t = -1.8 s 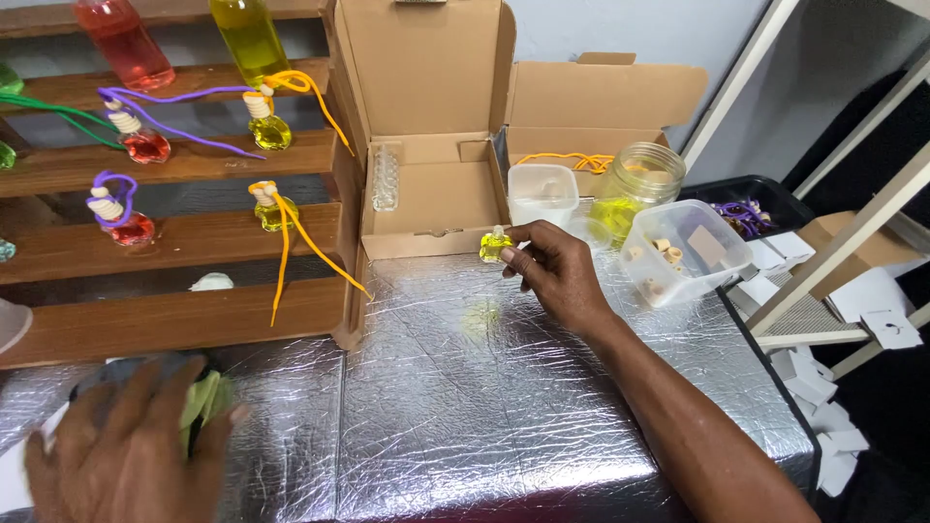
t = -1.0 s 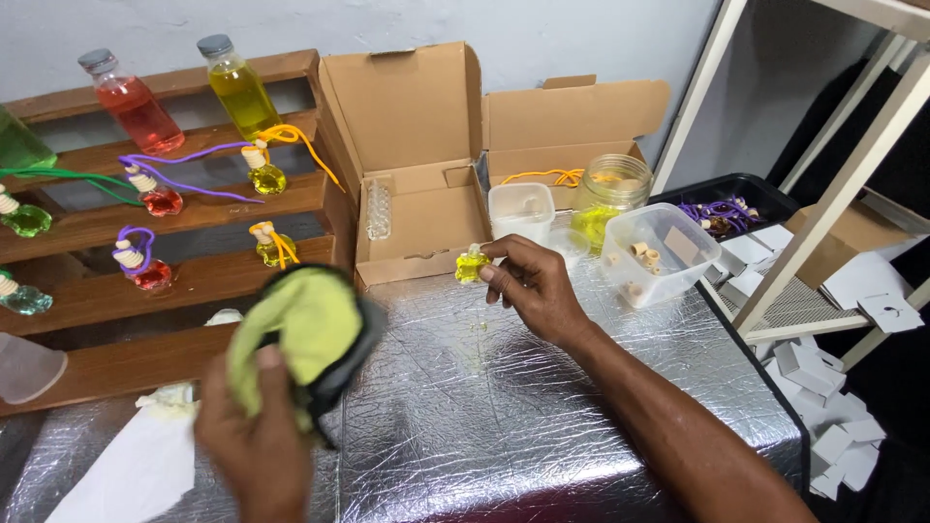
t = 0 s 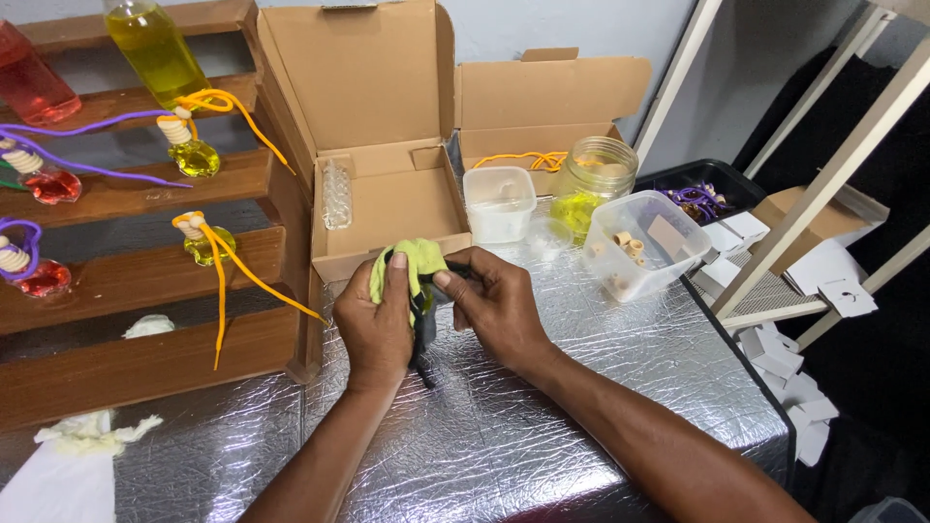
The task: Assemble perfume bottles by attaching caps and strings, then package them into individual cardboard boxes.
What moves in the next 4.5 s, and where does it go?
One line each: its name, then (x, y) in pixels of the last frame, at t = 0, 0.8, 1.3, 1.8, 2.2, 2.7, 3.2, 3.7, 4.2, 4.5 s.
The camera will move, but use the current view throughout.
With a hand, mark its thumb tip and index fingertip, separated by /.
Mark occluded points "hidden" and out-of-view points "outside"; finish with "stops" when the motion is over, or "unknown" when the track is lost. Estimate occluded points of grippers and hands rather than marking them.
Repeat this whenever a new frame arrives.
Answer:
small glass bottle of yellow perfume: hidden hidden (446, 312) (418, 284) (412, 293) (422, 291) (483, 234) (462, 250) (451, 268) (437, 263)
green and dark grey cloth: (414, 283) (409, 296) (425, 300) (402, 278) (393, 281) (399, 282) (442, 289) (407, 431) (209, 453) (209, 453)
left hand: (398, 255)/(411, 270) (395, 260)/(409, 277) (421, 267)/(434, 286) (379, 262)/(384, 256) (384, 250)/(384, 260) (395, 256)/(392, 262) (436, 285)/(429, 253) (382, 448)/(423, 434) (359, 394)/(334, 321) (438, 266)/(435, 235)
right hand: (437, 274)/(432, 268) (434, 284)/(421, 268) (445, 269)/(430, 270) (418, 293)/(413, 265) (428, 295)/(414, 265) (433, 292)/(416, 264) (476, 248)/(487, 213) (472, 258)/(461, 225) (470, 265)/(438, 245) (457, 271)/(441, 217)

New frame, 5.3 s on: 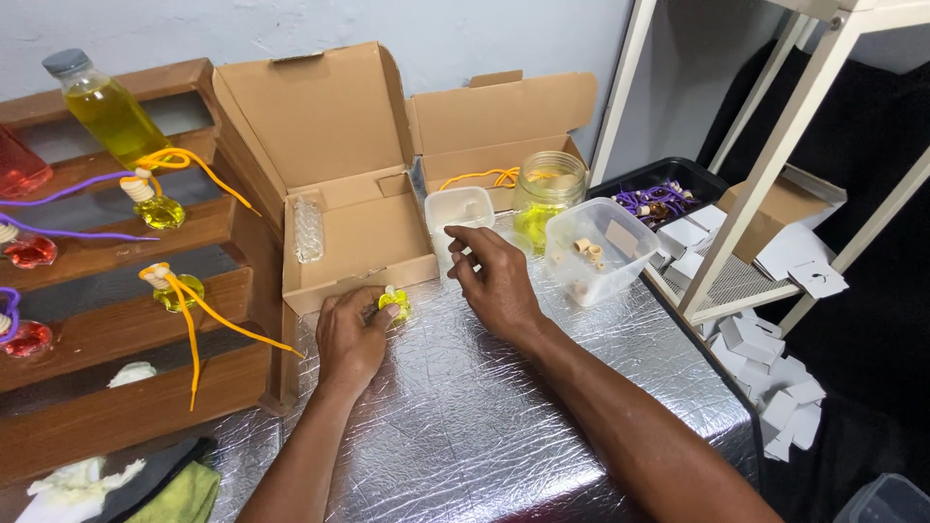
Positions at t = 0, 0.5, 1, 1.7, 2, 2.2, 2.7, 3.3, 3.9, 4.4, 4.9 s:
small glass bottle of yellow perfume: (394, 304) (397, 304) (405, 307) (425, 353) (420, 355) (432, 367) (440, 395) (423, 375) (437, 392) (390, 349) (457, 412)
left hand: (393, 311)/(386, 296) (395, 320)/(387, 294) (401, 326)/(401, 298) (418, 370)/(426, 340) (425, 380)/(429, 316) (434, 381)/(438, 352) (431, 426)/(447, 380) (406, 399)/(426, 355) (425, 427)/(445, 371) (383, 368)/(391, 332) (442, 438)/(466, 392)
right hand: (463, 254)/(447, 231) (424, 296)/(406, 280) (417, 309)/(405, 292) (436, 274)/(428, 261) (432, 271)/(425, 260) (435, 272)/(427, 261) (434, 280)/(425, 269) (425, 292)/(418, 292) (431, 281)/(424, 281) stops

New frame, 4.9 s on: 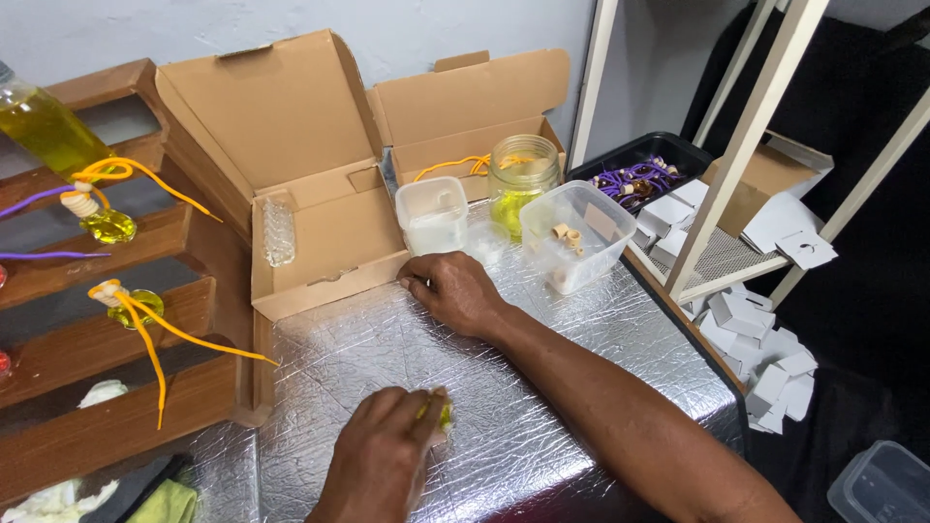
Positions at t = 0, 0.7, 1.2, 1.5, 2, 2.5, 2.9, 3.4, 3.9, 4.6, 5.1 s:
small glass bottle of yellow perfume: (439, 413) (435, 410) (381, 346) (416, 366) (398, 358) (406, 323) (401, 344) (411, 368) (417, 360) (386, 309) (378, 316)
left hand: (426, 440)/(446, 391) (421, 437)/(444, 390) (374, 364)/(379, 332) (403, 396)/(425, 350) (391, 399)/(408, 348) (400, 340)/(402, 311) (405, 335)/(407, 335) (423, 377)/(404, 348) (421, 369)/(428, 355) (372, 297)/(396, 294) (377, 312)/(395, 312)
right hand: (410, 282)/(403, 281) (412, 285)/(404, 285) (411, 285)/(405, 286) (410, 284)/(405, 285) (412, 283)/(406, 284) (395, 278)/(411, 294) (401, 293)/(399, 301) (406, 287)/(404, 290) (405, 283)/(406, 288) (378, 331)/(374, 280) (367, 337)/(357, 289)

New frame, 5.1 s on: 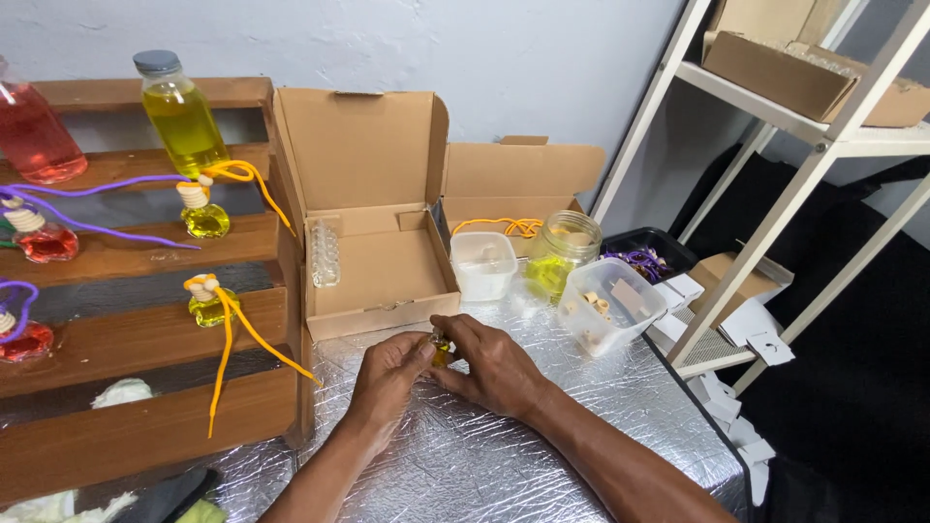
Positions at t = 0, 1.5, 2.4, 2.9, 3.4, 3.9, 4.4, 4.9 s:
small glass bottle of yellow perfume: (440, 350) (423, 341) (422, 345) (423, 345) (430, 341) stops
orange string: hidden hidden hidden (515, 195) (576, 120) (680, 447) (690, 497) (684, 497)
left hand: (432, 346)/(446, 348) (423, 355)/(419, 328) (434, 356)/(422, 323) (438, 353)/(423, 323) (425, 320)/(413, 317) (514, 368)/(511, 346) (580, 290)/(591, 295) (571, 307)/(571, 300)
right hand: (428, 369)/(432, 321) (531, 191)/(523, 184) (517, 227)/(516, 230) (512, 172)/(522, 177) (657, 8)/(647, 21) (665, 347)/(656, 355) (629, 398)/(621, 413) (628, 406)/(609, 393)

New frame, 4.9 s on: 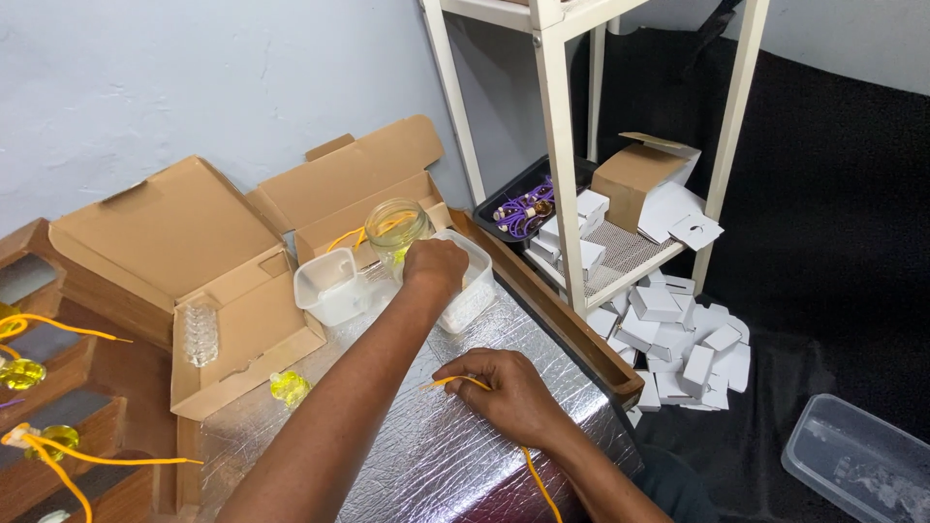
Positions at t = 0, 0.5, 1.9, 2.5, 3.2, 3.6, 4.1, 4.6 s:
orange string: (526, 453) (534, 473) outside outside outside stops
wooden bottle cap: hidden (374, 394) (329, 481) (331, 490) (334, 476) (329, 478) (336, 482) (337, 484)
left hand: (441, 286)/(443, 277) (373, 405)/(380, 373) (344, 494)/(324, 460) (317, 487)/(338, 473) (341, 490)/(339, 469) (337, 489)/(334, 471) (346, 489)/(341, 476) (349, 493)/(343, 482)
right hand: (453, 383)/(434, 377) (442, 370)/(442, 375) (316, 490)/(323, 491) (313, 491)/(318, 487) (316, 487)/(329, 489) (320, 485)/(315, 471) (329, 483)/(324, 491) (322, 487)/(324, 496)

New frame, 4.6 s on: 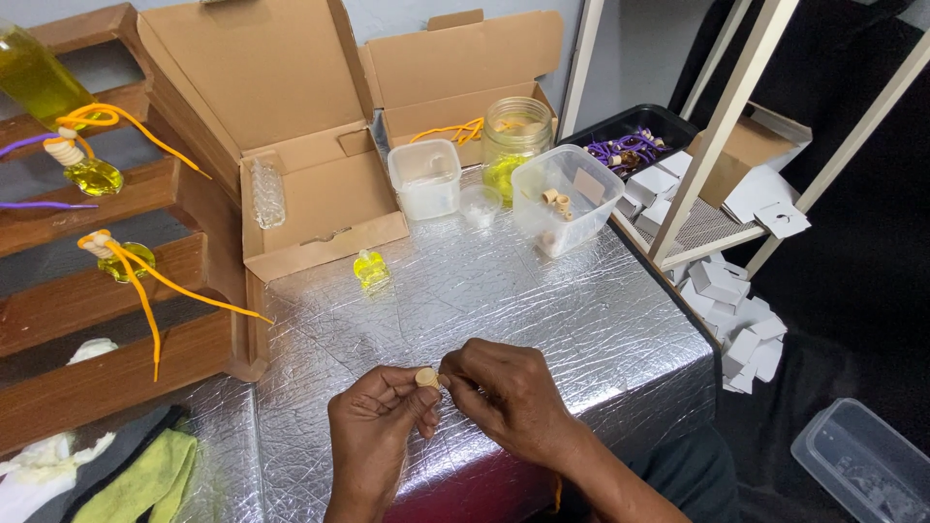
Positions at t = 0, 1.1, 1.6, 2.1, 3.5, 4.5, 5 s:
orange string: (558, 482) (554, 448) (537, 443) (541, 445) (532, 461) (524, 467) (514, 461)
left hand: (439, 389)/(433, 377) (410, 398)/(387, 360) unknown
right hand: (447, 374)/(446, 383) (449, 364)/(447, 368) (443, 361)/(441, 364) (450, 363)/(450, 365) (442, 386)/(427, 364) (447, 385)/(438, 372) (436, 397)/(425, 359)

